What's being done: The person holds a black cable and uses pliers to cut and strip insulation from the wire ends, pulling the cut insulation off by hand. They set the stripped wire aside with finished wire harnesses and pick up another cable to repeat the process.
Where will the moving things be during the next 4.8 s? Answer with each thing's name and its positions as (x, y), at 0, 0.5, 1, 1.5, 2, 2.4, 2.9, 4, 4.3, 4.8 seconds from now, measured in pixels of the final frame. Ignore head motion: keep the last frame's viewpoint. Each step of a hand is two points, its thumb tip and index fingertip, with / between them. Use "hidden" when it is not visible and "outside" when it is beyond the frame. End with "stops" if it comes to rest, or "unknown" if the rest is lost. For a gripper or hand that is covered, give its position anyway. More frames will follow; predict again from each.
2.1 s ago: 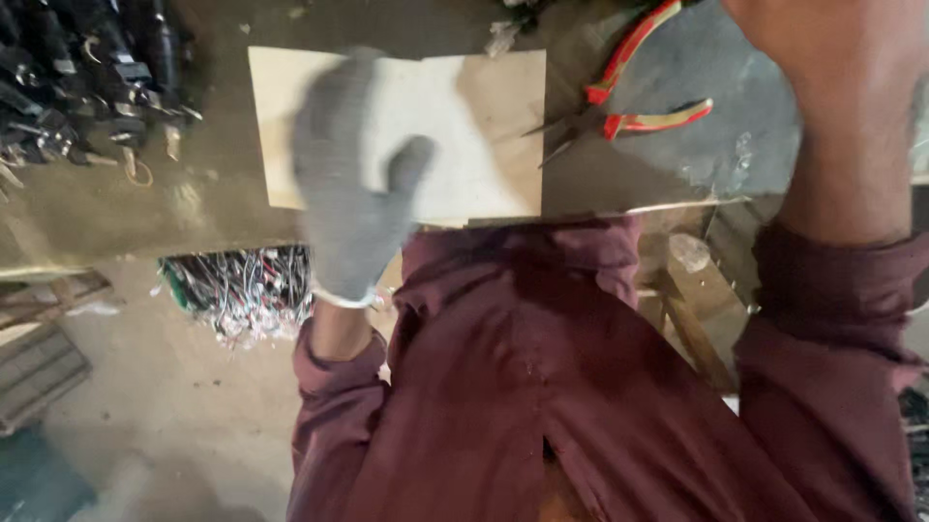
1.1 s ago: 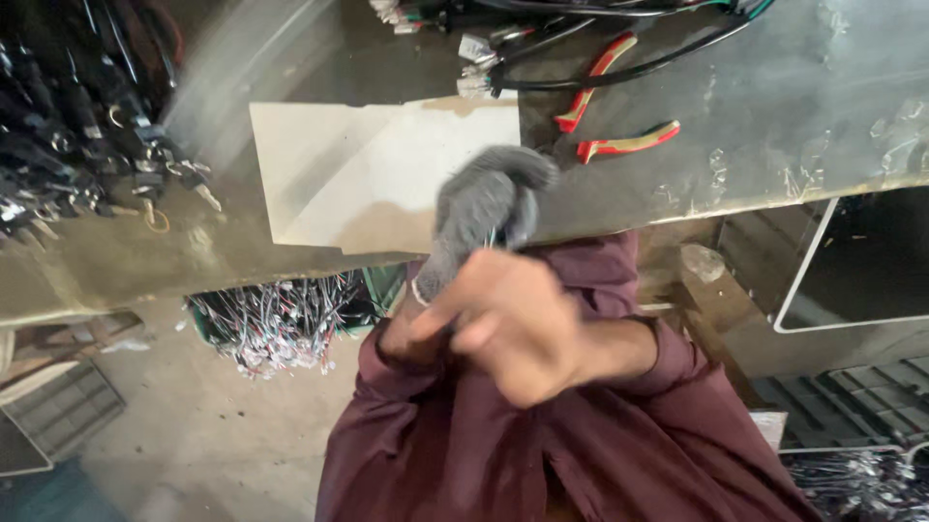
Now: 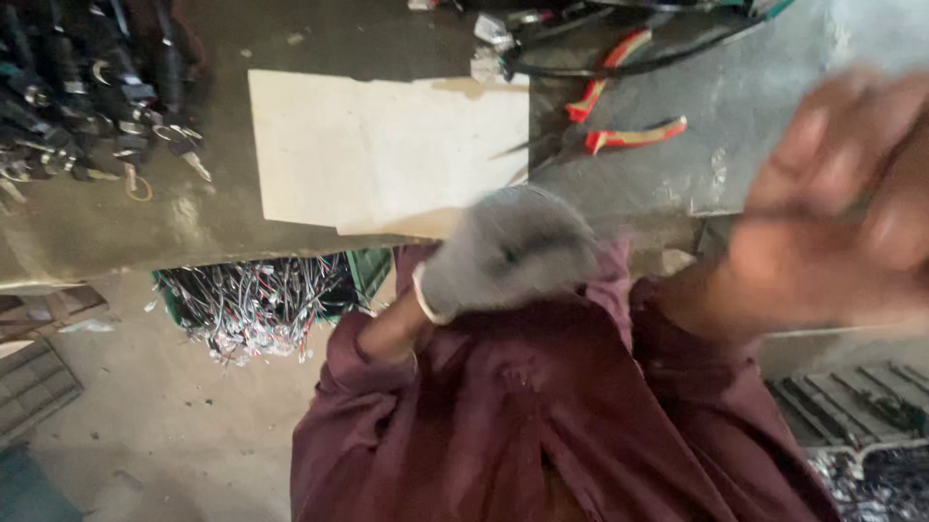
red and yellow needle-nose pliers: (589, 125) (589, 125) (589, 125) (589, 125) (589, 125) (589, 125) (589, 125) (569, 184) (570, 189) (577, 206)
black cable with key switch: (682, 225) (395, 188) (353, 191) (393, 131) (506, 106) (416, 193) (470, 101) (617, 150) (575, 120) (597, 113)
left hand: (598, 266)/(601, 237) (501, 193)/(491, 165) (527, 222)/(502, 196) (526, 223)/(520, 190) (538, 211)/(508, 131) (524, 283)/(536, 249) (492, 197)/(506, 151) (482, 232)/(508, 216) (540, 238)/(497, 160) (506, 211)/(505, 168)
right hand: (902, 244)/(861, 234) (539, 203)/(542, 165) (524, 229)/(546, 160) (534, 221)/(529, 180) (548, 208)/(522, 202) (530, 266)/(486, 235) (508, 240)/(526, 159) (519, 185)/(573, 161) (561, 208)/(576, 166) (579, 211)/(594, 196)

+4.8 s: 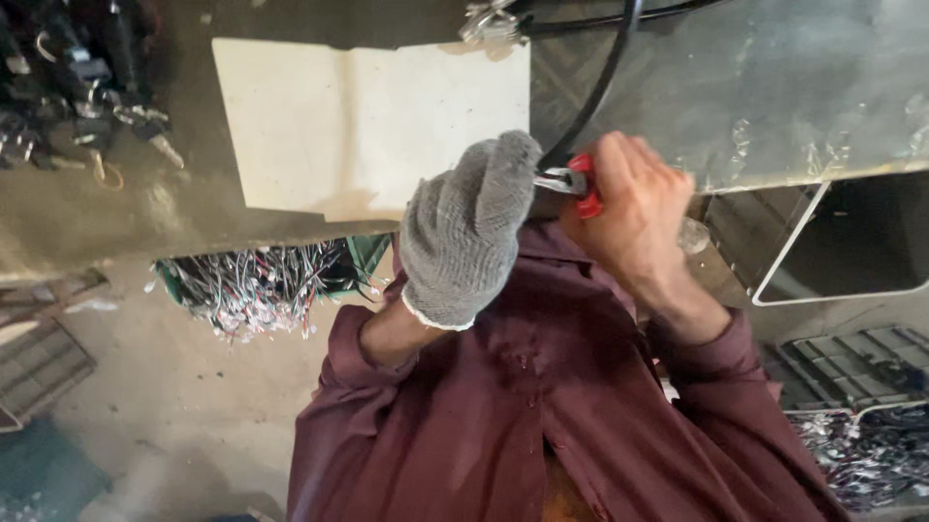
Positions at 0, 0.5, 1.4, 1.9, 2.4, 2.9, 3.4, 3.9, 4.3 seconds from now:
red and yellow needle-nose pliers: (584, 184) (567, 188) (573, 109) stops
black cable with key switch: (607, 80) (693, 179) (142, 25) stops
black cable with key switch: hidden hidden hidden (760, 87) (456, 147) (715, 299) (509, 158) (382, 200) (360, 72)
left hand: (506, 189)/(505, 144) (536, 272)/(557, 186) (407, 142)/(321, 78) (573, 177)/(578, 157) (486, 200)/(488, 147) (650, 316)/(662, 300) (504, 169)/(506, 127) (540, 200)/(522, 155) (553, 196)/(516, 120)
right hand: (585, 185)/(601, 170) (523, 181)/(561, 165) (790, 23)/outside (772, 128)/(681, 145) (503, 224)/(508, 172) (886, 387)/(831, 304) (515, 206)/(517, 172) (550, 187)/(551, 135) (548, 179)/(530, 146)

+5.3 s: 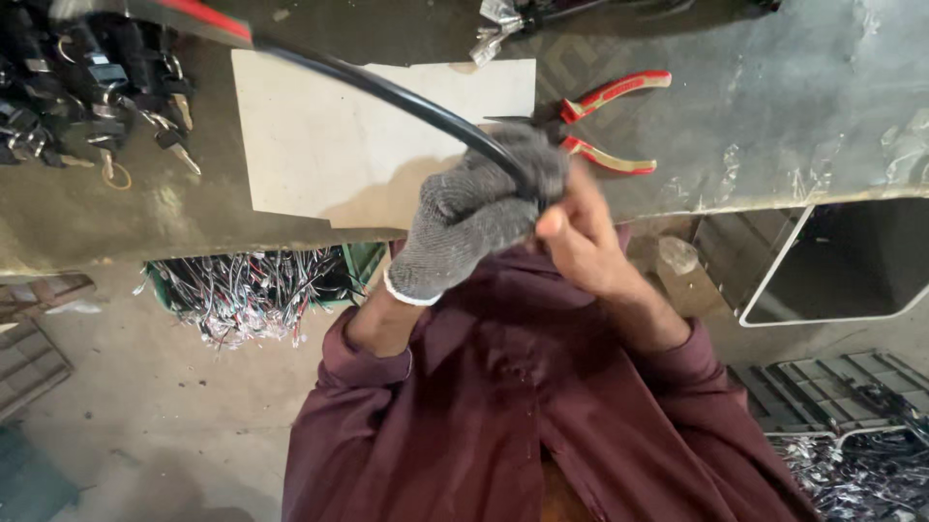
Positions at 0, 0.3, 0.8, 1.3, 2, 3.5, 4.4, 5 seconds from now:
red and yellow needle-nose pliers: (576, 128) (576, 128) (605, 192) (578, 185) (578, 214) (588, 104) stops
black cable with key switch: (399, 99) (441, 62) (612, 95) (593, 105) (656, 115) (227, 23) stops
black cable with key switch: hidden hidden hidden hidden hidden hidden (459, 198) (697, 301)
left hand: (534, 223)/(538, 196) (462, 177)/(479, 135) (515, 231)/(530, 183) (554, 257)/(540, 149) (520, 217)/(497, 168) (538, 177)/(529, 104) (502, 232)/(493, 174) (649, 326)/(654, 324)
right hand: (543, 206)/(524, 184) (510, 214)/(564, 115) (563, 189)/(580, 174) (553, 187)/(562, 161) (566, 203)/(580, 186) unknown

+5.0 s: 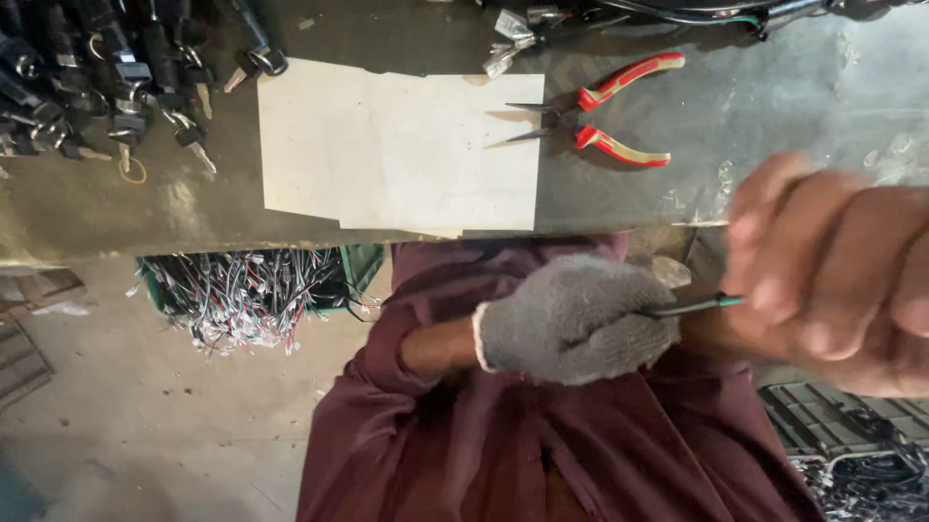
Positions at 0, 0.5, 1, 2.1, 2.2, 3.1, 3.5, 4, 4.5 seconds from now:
red and yellow needle-nose pliers: (591, 119) (591, 119) (591, 119) (591, 119) (591, 119) (591, 119) (591, 119) (591, 140) (581, 196)
black cable with key switch: (694, 306) (465, 122) (409, 199) (414, 162) (399, 168) (450, 192) (451, 95) (512, 81) (632, 123)
left hand: (647, 332)/(651, 331) (523, 186)/(531, 153) (543, 220)/(520, 172) (549, 213)/(533, 172) (549, 207)/(528, 163) (533, 258)/(554, 208) (535, 207)/(538, 191) (497, 181)/(509, 154) (503, 227)/(527, 201)
right hand: (887, 347)/(868, 325) (544, 201)/(551, 156) (556, 214)/(562, 171) (543, 212)/(558, 166) (543, 210)/(558, 168) (526, 243)/(520, 230) (562, 212)/(542, 172) (567, 169)/(617, 109) (548, 186)/(582, 172)

